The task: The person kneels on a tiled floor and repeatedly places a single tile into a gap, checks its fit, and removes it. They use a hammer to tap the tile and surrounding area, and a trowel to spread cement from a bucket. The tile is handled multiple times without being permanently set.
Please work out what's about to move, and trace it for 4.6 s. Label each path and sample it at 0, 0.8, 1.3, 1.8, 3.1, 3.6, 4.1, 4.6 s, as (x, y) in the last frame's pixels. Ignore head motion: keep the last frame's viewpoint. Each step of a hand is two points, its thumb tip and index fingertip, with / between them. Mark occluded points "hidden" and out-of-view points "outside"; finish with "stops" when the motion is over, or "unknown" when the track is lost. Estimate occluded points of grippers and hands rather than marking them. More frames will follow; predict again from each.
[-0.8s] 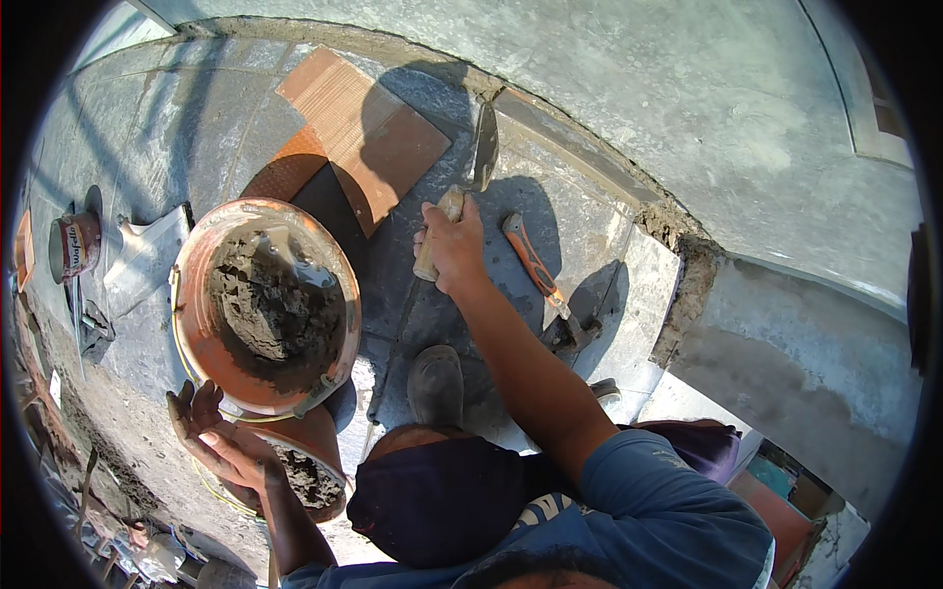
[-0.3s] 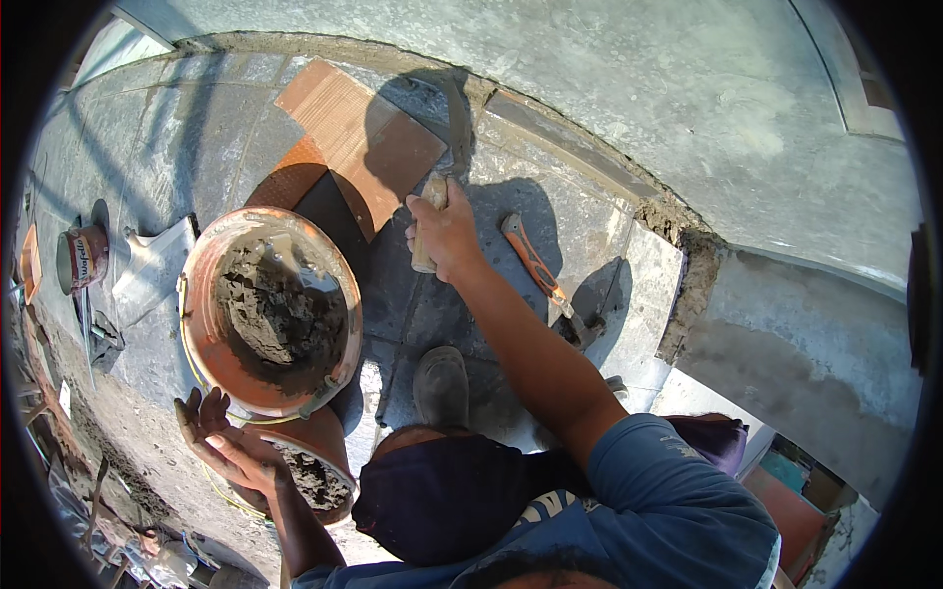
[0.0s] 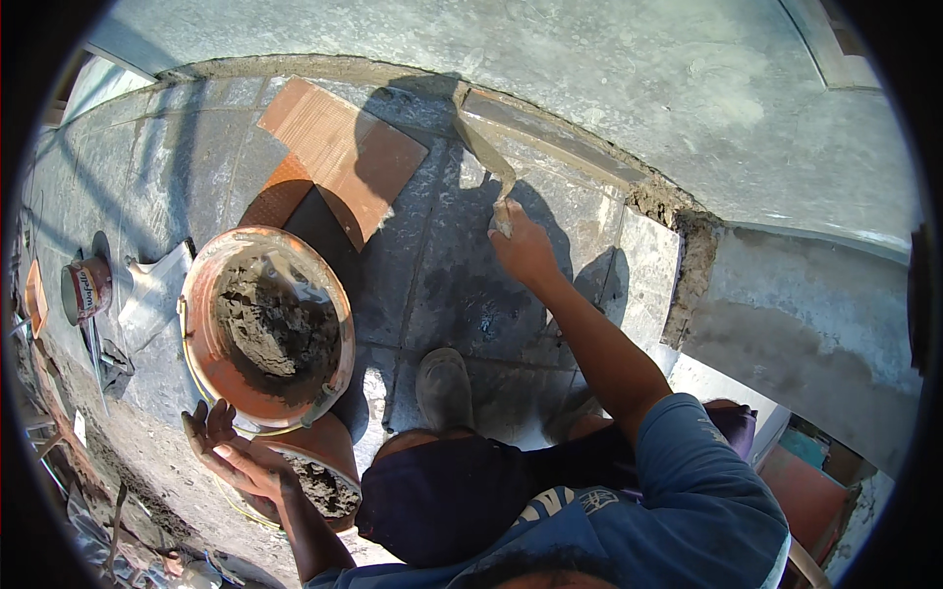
steel trowel with wooden handle: (501, 177) (634, 249) (596, 236) (635, 261) hidden hidden hidden hidden
left hand: (212, 443)/(184, 410) (249, 388)/(212, 338) (321, 348)/(279, 284) (345, 357)/(296, 303) (486, 229)/(466, 207) (510, 146)/(482, 120) (459, 138)/(429, 134) (324, 145)/(301, 162)
right hand: (491, 232)/(513, 199) (612, 273)/(629, 263) (578, 279)/(593, 258) (616, 280)/(631, 273) (543, 235)/(548, 225) (584, 295)/(591, 291) (636, 237)/(648, 230) (585, 254)/(597, 243)

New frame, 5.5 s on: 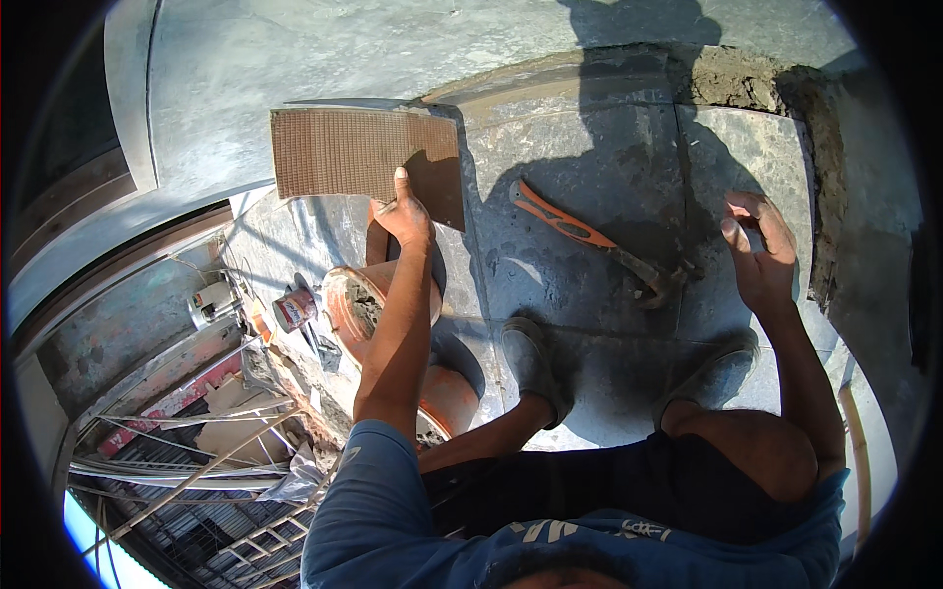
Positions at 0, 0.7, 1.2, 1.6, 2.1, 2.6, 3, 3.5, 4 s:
brown rectangular tile with grid-textured back: (365, 156) (394, 136) (395, 132) (394, 134) (428, 120) (455, 101) (446, 100) (528, 91) (557, 76)
claw hammer with orange handle: (592, 239) (592, 239) (592, 239) (592, 239) (592, 239) (592, 239) (598, 244) (597, 284) (599, 285)
left hand: (401, 169)/(389, 165) (421, 146)/(410, 148) (420, 147)/(415, 152) (425, 145)/(414, 156) (464, 143)/(465, 149) (485, 134)/(477, 134) (473, 133)/(471, 139) (550, 130)/(546, 135) (577, 120)/(574, 122)
right hand: (727, 221)/(733, 196) (764, 227)/(767, 204) (761, 229)/(766, 206) (728, 247)/(733, 220) (731, 241)/(735, 216) (727, 251)/(734, 220) (642, 301)/(642, 291) (639, 351)/(633, 325) (637, 344)/(635, 311)

